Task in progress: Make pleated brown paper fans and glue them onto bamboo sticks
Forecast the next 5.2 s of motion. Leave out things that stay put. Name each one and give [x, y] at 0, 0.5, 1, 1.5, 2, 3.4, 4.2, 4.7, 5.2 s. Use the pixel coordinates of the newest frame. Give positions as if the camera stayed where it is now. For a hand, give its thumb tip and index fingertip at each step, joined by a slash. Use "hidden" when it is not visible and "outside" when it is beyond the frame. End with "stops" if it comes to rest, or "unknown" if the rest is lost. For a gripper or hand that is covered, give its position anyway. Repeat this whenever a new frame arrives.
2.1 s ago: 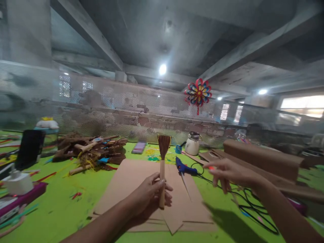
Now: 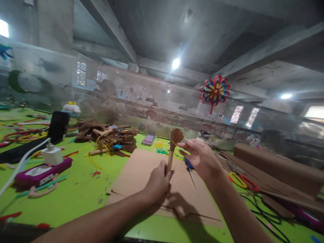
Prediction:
pleated brown paper fan with stick handle and yellow string: [171, 158] [166, 155] [170, 158] [169, 156] [166, 156] [163, 162] [168, 171] [167, 177] [168, 179]
left hand: [174, 171]/[168, 173] [172, 166]/[168, 169] [173, 168]/[174, 170] [174, 167]/[174, 166] [177, 177]/[173, 164] [181, 200]/[180, 206] [175, 181]/[175, 181] [176, 187]/[173, 186] [172, 184]/[168, 187]

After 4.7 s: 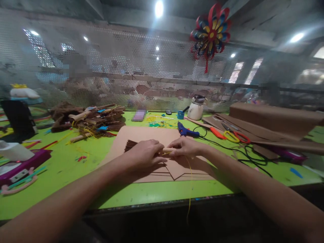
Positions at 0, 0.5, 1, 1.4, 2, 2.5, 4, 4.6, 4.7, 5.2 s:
pleated brown paper fan with stick handle and yellow string: [154, 150] [155, 152] [153, 150] [151, 155] [146, 158] [144, 158] [145, 163] [137, 167] stops
small brown paper strip: [175, 167] [175, 167] [171, 164] [163, 163] [159, 152] [160, 156] [156, 157] stops
left hand: [164, 157]/[161, 156] [160, 155]/[157, 158] [158, 154]/[156, 160] [160, 156]/[156, 162] [157, 159]/[154, 165] [153, 160]/[156, 159] [149, 161]/[147, 166] [131, 142]/[134, 143] [130, 147]/[132, 147] [132, 151]/[133, 153]
right hand: [172, 157]/[168, 157] [193, 149]/[188, 145] [178, 175]/[180, 177] [168, 172]/[171, 176] [164, 178]/[159, 178] [159, 184]/[159, 185] [161, 155]/[161, 159] stops

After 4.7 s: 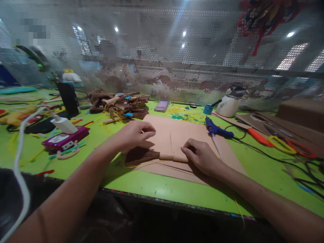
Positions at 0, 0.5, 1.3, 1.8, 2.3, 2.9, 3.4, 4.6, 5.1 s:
left hand: [155, 135]/[156, 135] [156, 139]/[157, 141] [179, 158]/[175, 159] [180, 160]/[175, 160] [179, 161]/[175, 162] [179, 160]/[175, 161] [179, 160]/[178, 151] [177, 160]/[173, 158] [179, 161]/[177, 161]
right hand: [184, 150]/[185, 153] [184, 150]/[185, 154] [183, 149]/[183, 151] [187, 160]/[186, 160] [185, 161]/[185, 161] [187, 162]/[184, 158] [186, 163]/[184, 158] [188, 163]/[183, 146] [191, 162]/[191, 157]

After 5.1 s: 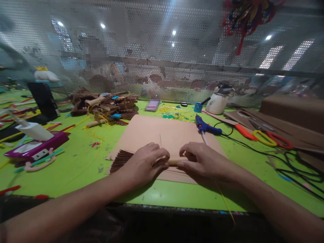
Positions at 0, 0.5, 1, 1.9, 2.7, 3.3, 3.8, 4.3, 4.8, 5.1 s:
pleated brown paper fan with stick handle and yellow string: [153, 162] [152, 163] [153, 163] [153, 162] [153, 161] [154, 154] [153, 152] [154, 149] stops
small brown paper strip: [172, 154] [171, 155] [171, 155] [170, 153] [168, 152] [169, 151] [168, 149] [168, 147] stops
left hand: [168, 164]/[166, 164] [167, 165]/[162, 167] [168, 165]/[167, 164] [168, 163]/[165, 164] [170, 161]/[168, 158] [169, 156]/[162, 159] [166, 153]/[160, 154] [167, 150]/[161, 150] [164, 148]/[159, 152] [163, 148]/[160, 150]
right hand: [181, 164]/[181, 158] [176, 167]/[176, 166] [173, 164]/[174, 165] [173, 160]/[174, 160] [174, 159]/[173, 160] [177, 153]/[174, 152] [176, 150]/[172, 150] [174, 149]/[171, 148] [175, 147]/[171, 145] [173, 148]/[170, 149]

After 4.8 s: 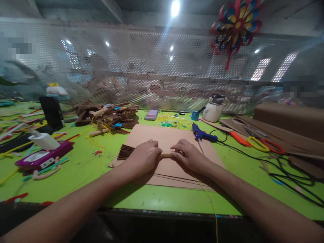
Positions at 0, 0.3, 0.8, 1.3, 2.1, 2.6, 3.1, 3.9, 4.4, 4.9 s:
pleated brown paper fan with stick handle and yellow string: [154, 155] [153, 154] [153, 152] [156, 155] [156, 153] [157, 153] [154, 140] [177, 112] [170, 121] [174, 128]
small brown paper strip: [167, 154] [166, 153] [166, 152] [168, 156] [169, 155] [173, 154] [175, 146] [189, 136] [178, 138] [180, 147]
left hand: [163, 155]/[159, 159] [163, 155]/[160, 157] [160, 152]/[157, 155] [163, 157]/[160, 159] [164, 155]/[162, 156] [168, 159]/[164, 159] [172, 145]/[166, 147] [187, 130]/[194, 124] [178, 130]/[181, 129] [180, 135]/[178, 138]
right hand: [173, 154]/[170, 152] [172, 155]/[169, 156] [172, 154]/[170, 151] [174, 155]/[173, 159] [172, 154]/[172, 159] [176, 148]/[182, 160] [179, 149]/[181, 153] [196, 137]/[188, 145] [185, 138]/[182, 139] [177, 147]/[179, 149]

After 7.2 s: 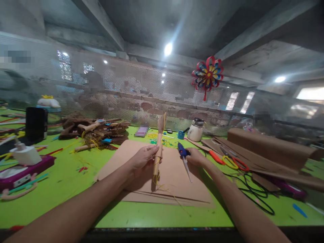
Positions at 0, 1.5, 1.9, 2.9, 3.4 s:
blue hot glue gun: [183, 152] [184, 144] [184, 144] [184, 145] [184, 147]
right hand: [187, 156]/[184, 155] [185, 149]/[188, 160] [184, 148]/[189, 159] [184, 149]/[189, 159] [184, 152]/[189, 159]

